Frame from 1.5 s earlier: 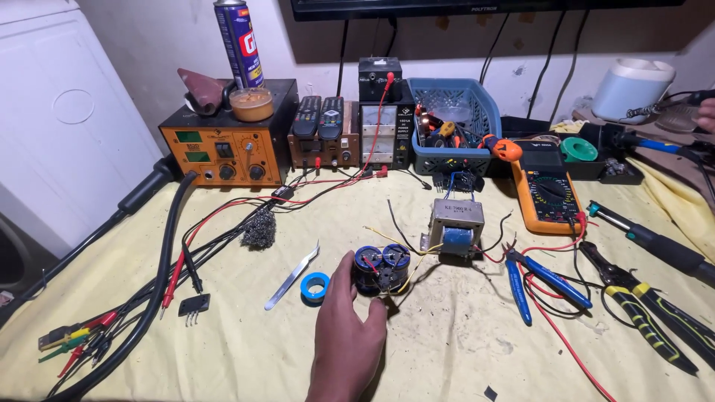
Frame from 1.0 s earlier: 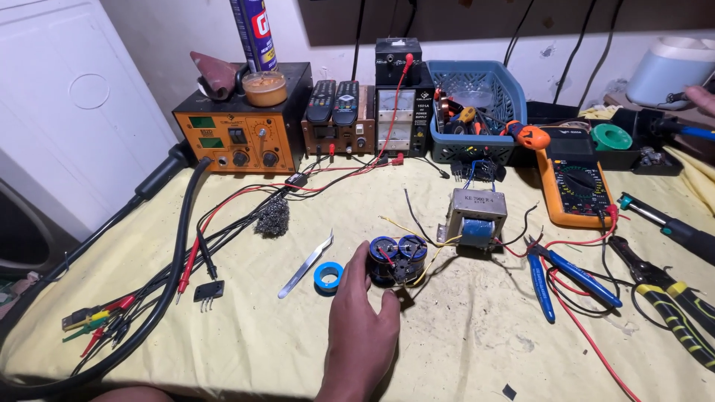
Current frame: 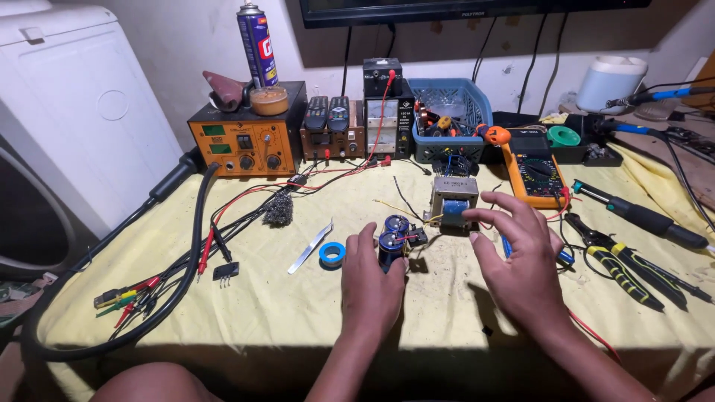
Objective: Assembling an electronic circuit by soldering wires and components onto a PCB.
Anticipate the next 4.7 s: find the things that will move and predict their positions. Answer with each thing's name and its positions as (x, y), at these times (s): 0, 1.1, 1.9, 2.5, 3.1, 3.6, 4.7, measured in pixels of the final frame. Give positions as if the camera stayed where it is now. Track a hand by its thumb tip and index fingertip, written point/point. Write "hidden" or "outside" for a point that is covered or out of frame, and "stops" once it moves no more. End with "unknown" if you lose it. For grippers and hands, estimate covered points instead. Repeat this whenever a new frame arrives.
blue twin-capacitor circuit assembly with yellow wires: (395, 241) (401, 242) (403, 244) (404, 246) (387, 247) (391, 254) (376, 263)
left hand: (398, 256)/(373, 228) (407, 258)/(404, 202) (415, 255)/(414, 217) (419, 246)/(424, 220) (398, 236)/(399, 215) (395, 257)/(385, 231) (366, 256)/(365, 233)
right hand: (471, 243)/(460, 224) (421, 254)/(414, 251) (421, 252)/(420, 252) (417, 252)/(422, 252) (394, 246)/(397, 242) (402, 253)/(399, 252) (367, 264)/(375, 260)

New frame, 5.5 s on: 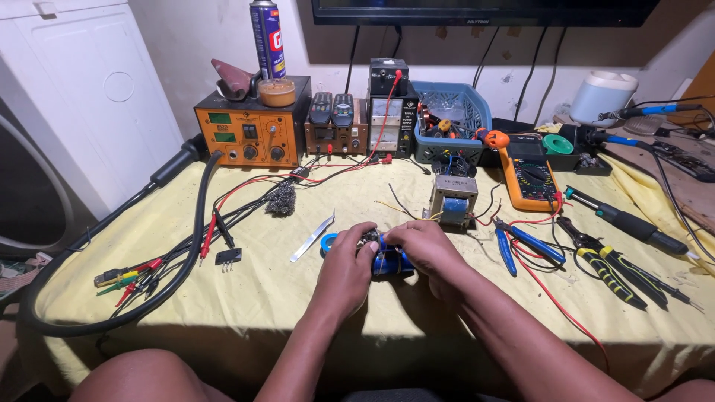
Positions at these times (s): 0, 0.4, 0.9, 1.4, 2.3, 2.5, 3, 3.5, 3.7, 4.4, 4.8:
blue twin-capacitor circuit assembly with yellow wires: (385, 254) (383, 251) (384, 251) (384, 251) (384, 253) (386, 254) (385, 252) (390, 250) (389, 244) stops
left hand: (371, 243)/(376, 223) (373, 243)/(376, 225) (374, 244)/(375, 224) (375, 244)/(374, 224) (374, 254)/(373, 228) (377, 253)/(376, 227) (380, 254)/(379, 230) (387, 266)/(365, 250) (398, 254)/(368, 230) (386, 264)/(393, 221) (392, 264)/(376, 225)
right hand: (383, 242)/(383, 243) (378, 235)/(377, 236) (387, 232)/(383, 237) (387, 236)/(385, 238) (400, 250)/(393, 240) (394, 255)/(386, 247) (387, 254)/(388, 245) (407, 248)/(408, 235) (406, 255)/(412, 242) (418, 268)/(412, 256) (426, 260)/(420, 249)

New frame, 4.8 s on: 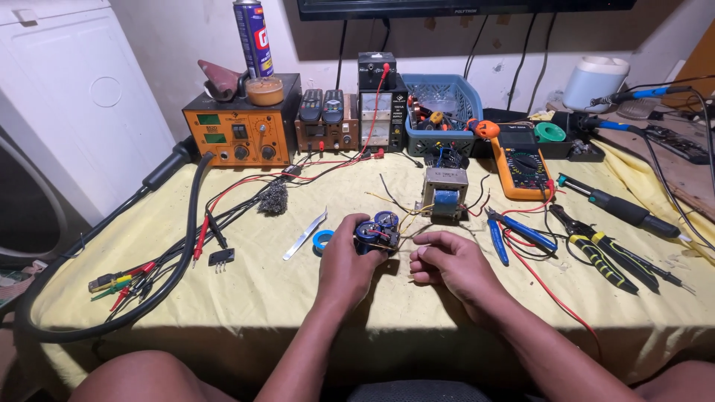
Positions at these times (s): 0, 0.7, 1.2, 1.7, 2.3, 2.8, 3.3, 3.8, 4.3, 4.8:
blue twin-capacitor circuit assembly with yellow wires: (378, 233) (385, 235) (385, 223) (385, 226) (392, 219) stops
left hand: (382, 257)/(366, 219) (384, 257)/(376, 211) (385, 243)/(379, 198) (369, 257)/(362, 234) (374, 233)/(373, 211) (391, 237)/(397, 220) (409, 223)/(413, 215) (403, 231)/(411, 228) stops
right hand: (417, 252)/(411, 241) (407, 233)/(405, 221) (410, 241)/(407, 230) (406, 237)/(401, 230) (411, 231)/(405, 226) (409, 227)/(405, 216) (413, 212)/(412, 205) (403, 198)/(403, 196) (413, 215)/(413, 210) (417, 184)/(421, 177)

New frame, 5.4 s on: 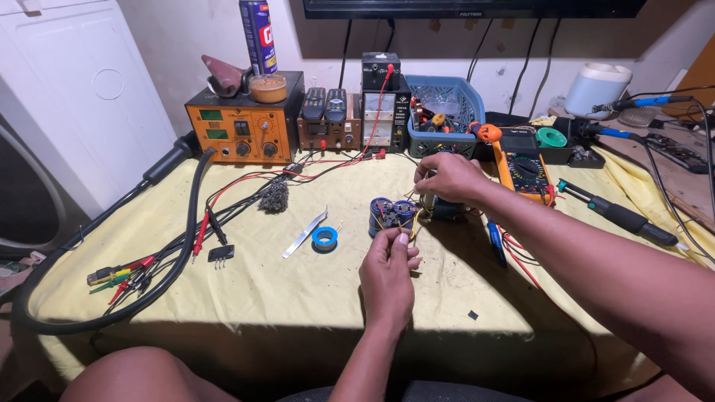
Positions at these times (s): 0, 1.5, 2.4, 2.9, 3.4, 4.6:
left hand: (401, 235)/(412, 235) (408, 170)/(417, 172) (393, 158)/(393, 158) (420, 167)/(410, 146) (424, 164)/(415, 149) (427, 239)/(424, 236)
right hand: (413, 190)/(421, 188) (431, 191)/(430, 187) (430, 190)/(426, 182) (438, 206)/(431, 199) (437, 259)/(426, 247) (452, 241)/(439, 248)

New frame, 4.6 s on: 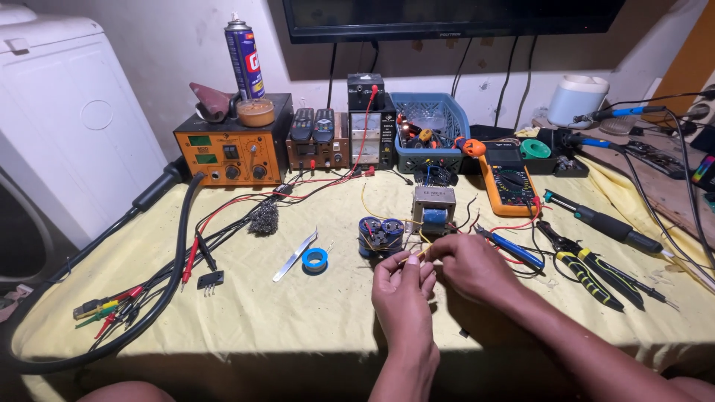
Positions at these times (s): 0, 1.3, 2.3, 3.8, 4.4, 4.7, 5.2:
left hand: (411, 257)/(409, 254) (420, 271)/(426, 267) (388, 260)/(387, 261) (402, 260)/(404, 253) (396, 254)/(399, 252) (398, 250)/(403, 253) (399, 257)/(401, 258)
right hand: (438, 257)/(426, 264) (407, 199)/(407, 209) (395, 220)/(406, 206) (397, 248)/(395, 248) (421, 243)/(412, 236) (432, 255)/(423, 249) (408, 232)/(391, 205)

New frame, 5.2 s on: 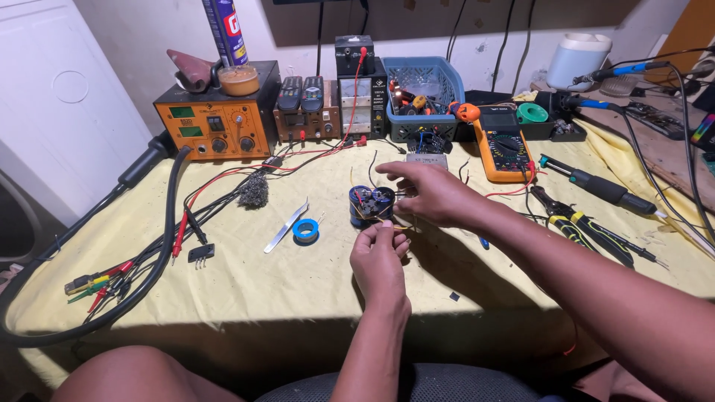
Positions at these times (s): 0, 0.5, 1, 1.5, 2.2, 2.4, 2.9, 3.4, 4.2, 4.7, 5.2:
blue twin-capacitor circuit assembly with yellow wires: (372, 207) (376, 201) (389, 204) (378, 209) stops
left hand: (391, 225)/(393, 226) (383, 225)/(384, 224) (381, 222)/(379, 220) (393, 227)/(390, 224) (399, 228)/(395, 227) (399, 231)/(397, 228) (408, 237)/(408, 236) (352, 241)/(357, 230) (308, 261)/(318, 255) (309, 259)/(319, 255) (308, 235)/(295, 213)
right hand: (400, 200)/(383, 174) (386, 214)/(384, 191) (400, 222)/(399, 193) (398, 217)/(383, 190) (403, 209)/(376, 184) (407, 205)/(379, 187) (441, 182)/(400, 162) (468, 162)/(409, 139) (640, 241)/(626, 226) unknown

